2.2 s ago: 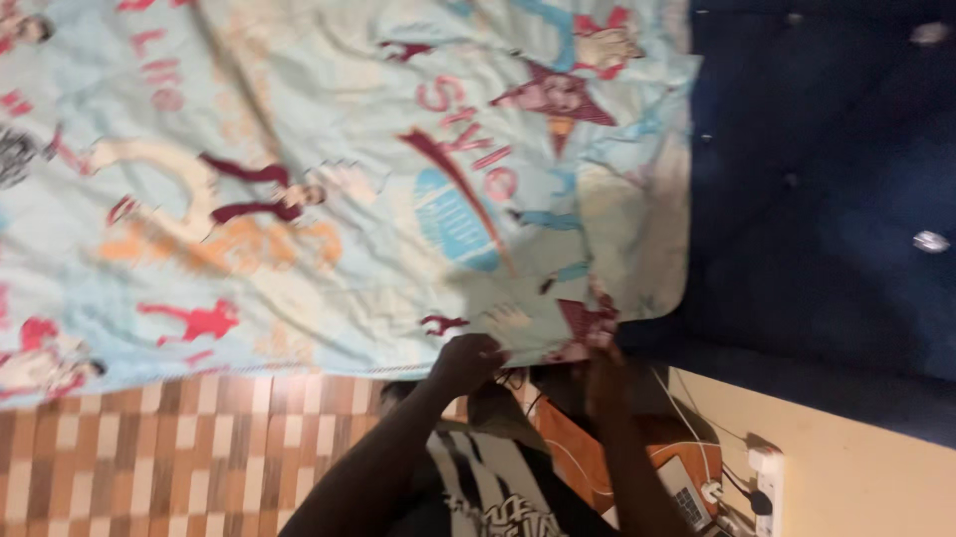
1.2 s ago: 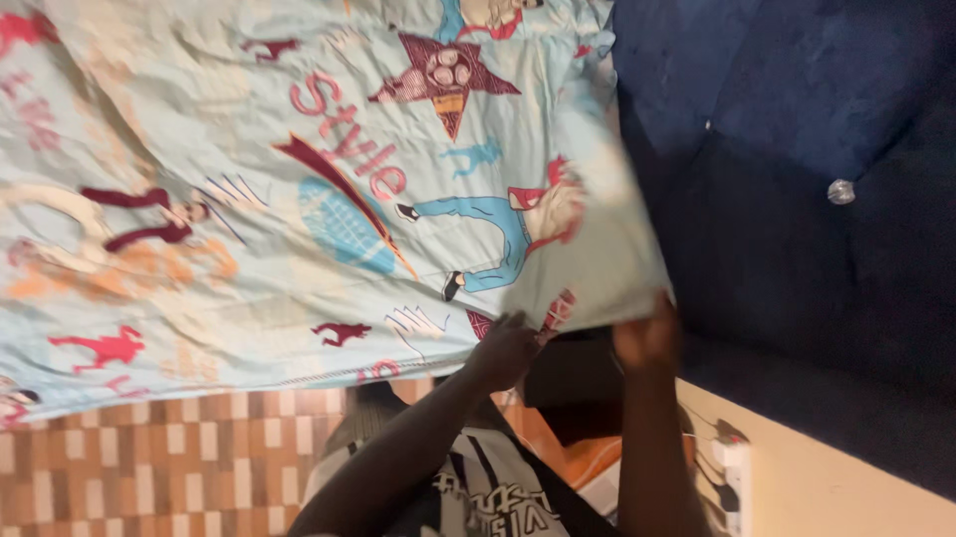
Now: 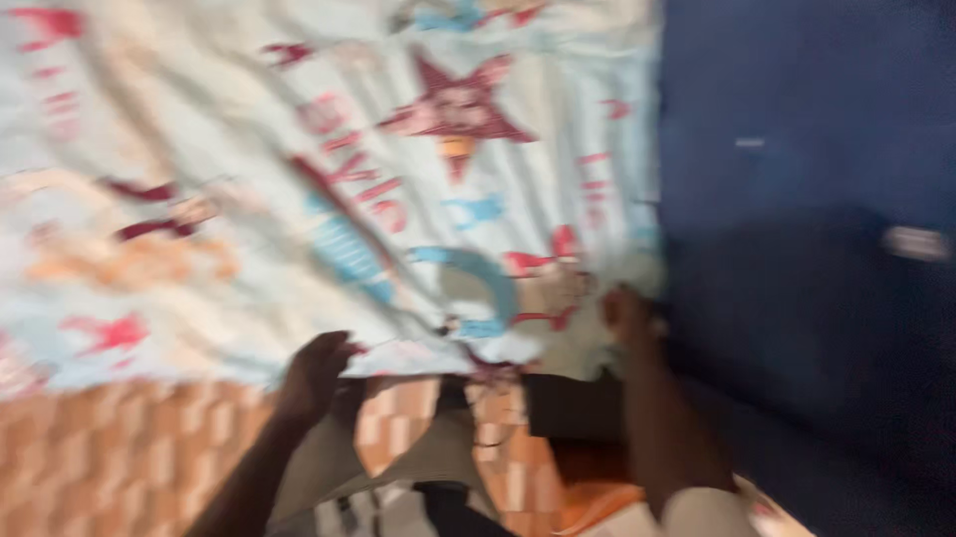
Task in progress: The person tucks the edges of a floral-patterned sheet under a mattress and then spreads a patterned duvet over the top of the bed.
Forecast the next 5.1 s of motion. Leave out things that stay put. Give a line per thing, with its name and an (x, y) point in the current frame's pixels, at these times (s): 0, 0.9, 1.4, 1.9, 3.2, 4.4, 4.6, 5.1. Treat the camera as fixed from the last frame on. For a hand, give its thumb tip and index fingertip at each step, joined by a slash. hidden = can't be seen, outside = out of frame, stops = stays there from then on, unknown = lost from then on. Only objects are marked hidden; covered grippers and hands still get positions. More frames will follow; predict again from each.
light blue patterned duvet: (329, 186) (195, 114) (195, 114) (195, 114) (113, 238) (58, 153) (87, 162) (15, 118)
left hand: (345, 357)/(355, 353) (233, 429)/(243, 412) outside outside outside outside outside outside
right hand: (615, 282)/(615, 285) (533, 300)/(529, 309) outside outside outside outside outside outside

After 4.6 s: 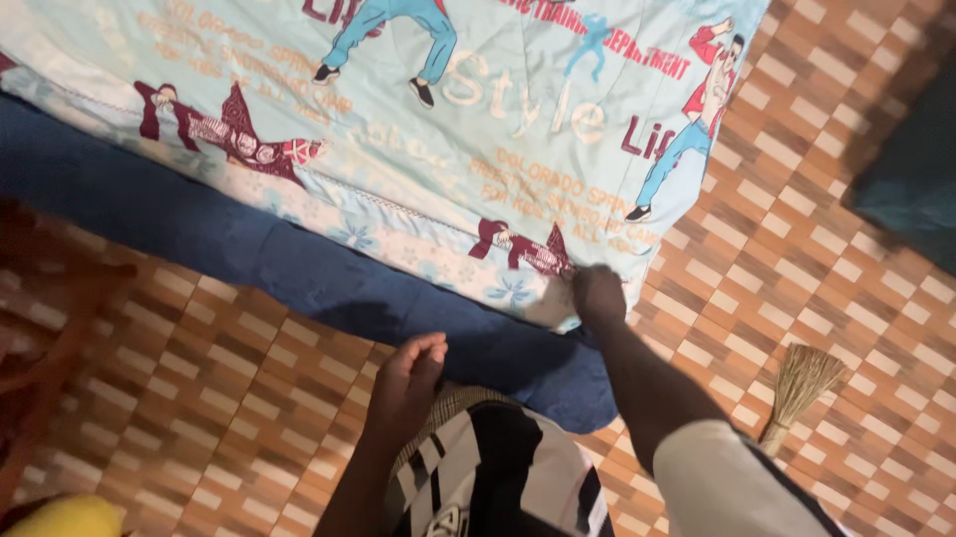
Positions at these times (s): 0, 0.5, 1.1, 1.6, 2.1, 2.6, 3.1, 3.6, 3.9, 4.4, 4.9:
light blue patterned duvet: (441, 119) (412, 110) (400, 94) (491, 81) (525, 71) (486, 35) outside (492, 52) outside outside (625, 114)
left hand: (437, 349)/(440, 337) (463, 352)/(460, 334) (450, 344)/(446, 326) (409, 347)/(407, 330) (215, 371)/(227, 361) outside/(42, 234) outside outside outside outside outside
right hand: (572, 283)/(573, 273) (571, 313)/(565, 294) (651, 356)/(640, 341) (487, 291)/(484, 278) (429, 242)/(435, 234) (277, 174)/(288, 177) (192, 85)/(191, 99) (88, 64)/(86, 63) outside outside outside

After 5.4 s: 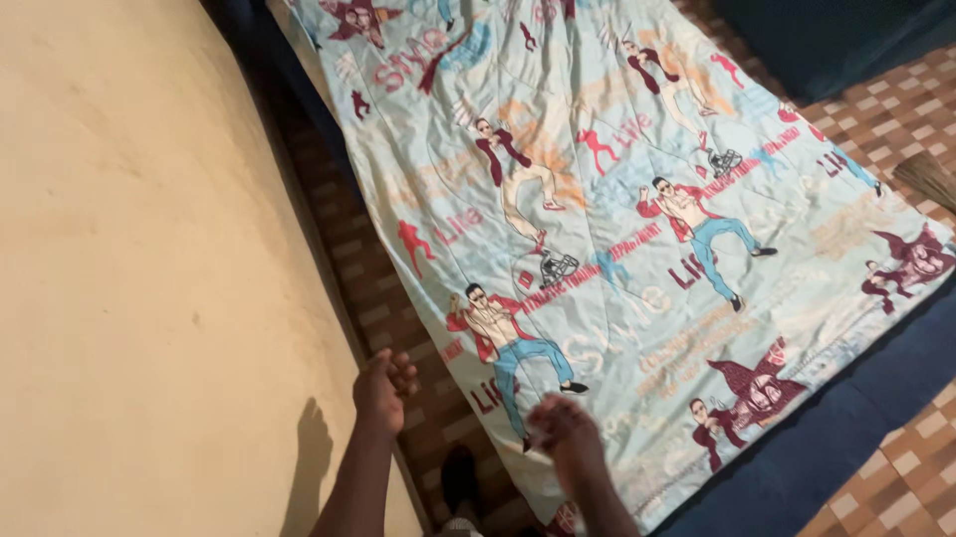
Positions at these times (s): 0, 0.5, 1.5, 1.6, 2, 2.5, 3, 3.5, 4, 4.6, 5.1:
light blue patterned duvet: (597, 209) (597, 209) (597, 209) (597, 209) (433, 41) (441, 69) (430, 37) (430, 37) (430, 37) (429, 105) (437, 113)
left hand: (388, 354)/(393, 355) (368, 300)/(373, 306) (330, 173)/(333, 179) (329, 183)/(331, 184) (328, 158)/(334, 155) (334, 199)/(342, 220) (334, 176)/(340, 183) (323, 164)/(329, 173) (324, 169)/(316, 180) (336, 185)/(329, 194) (334, 172)/(333, 189)
right hand: (549, 406)/(547, 401) (523, 312)/(522, 309) (422, 144)/(424, 150) (423, 142)/(424, 149) (420, 137)/(419, 154) (414, 124)/(411, 141) (397, 125)/(400, 139) (422, 126)/(421, 132) (411, 182)/(415, 179) (403, 146)/(408, 153) (446, 163)/(450, 170)

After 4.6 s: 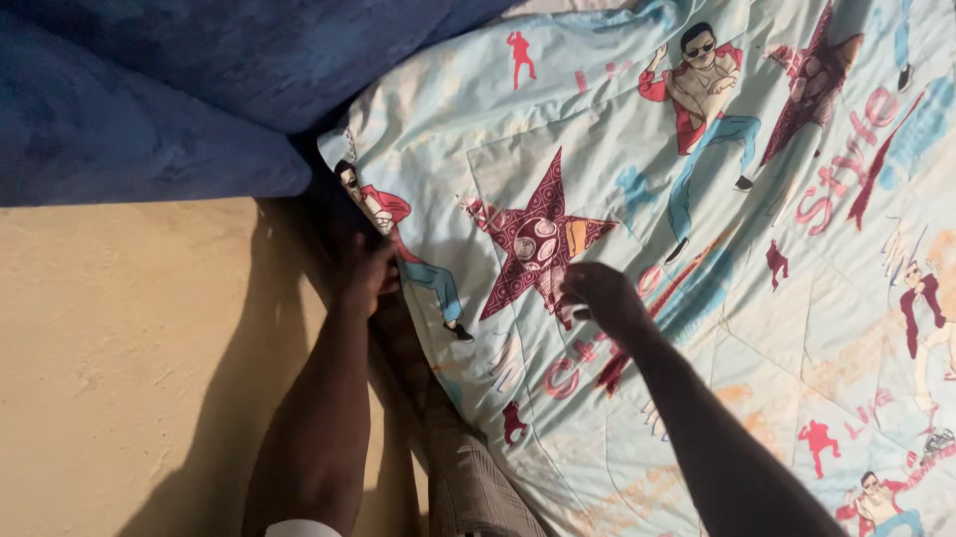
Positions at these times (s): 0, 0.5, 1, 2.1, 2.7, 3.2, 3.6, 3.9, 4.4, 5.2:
light blue patterned duvet: (687, 276) (686, 278) (696, 277) (772, 240) (755, 200) (716, 272) (717, 297) (720, 285) (638, 165) (546, 103)
left hand: (397, 243)/(373, 235) (391, 215)/(389, 245) (387, 251)/(387, 250) (318, 207)/(311, 197) (335, 75)/(319, 19) (413, 317)/(411, 318) (442, 255)/(449, 261) (429, 255)/(443, 253) (218, 127)/(230, 128) (269, 20)/(250, 13)
right hand: (575, 279)/(570, 270) (645, 326)/(638, 319) (590, 361)/(583, 360) (505, 321)/(497, 315) (473, 289)/(466, 288) (490, 266)/(489, 265) (477, 265)/(477, 263) (487, 249)/(479, 258) (351, 15)/(347, 23) outside

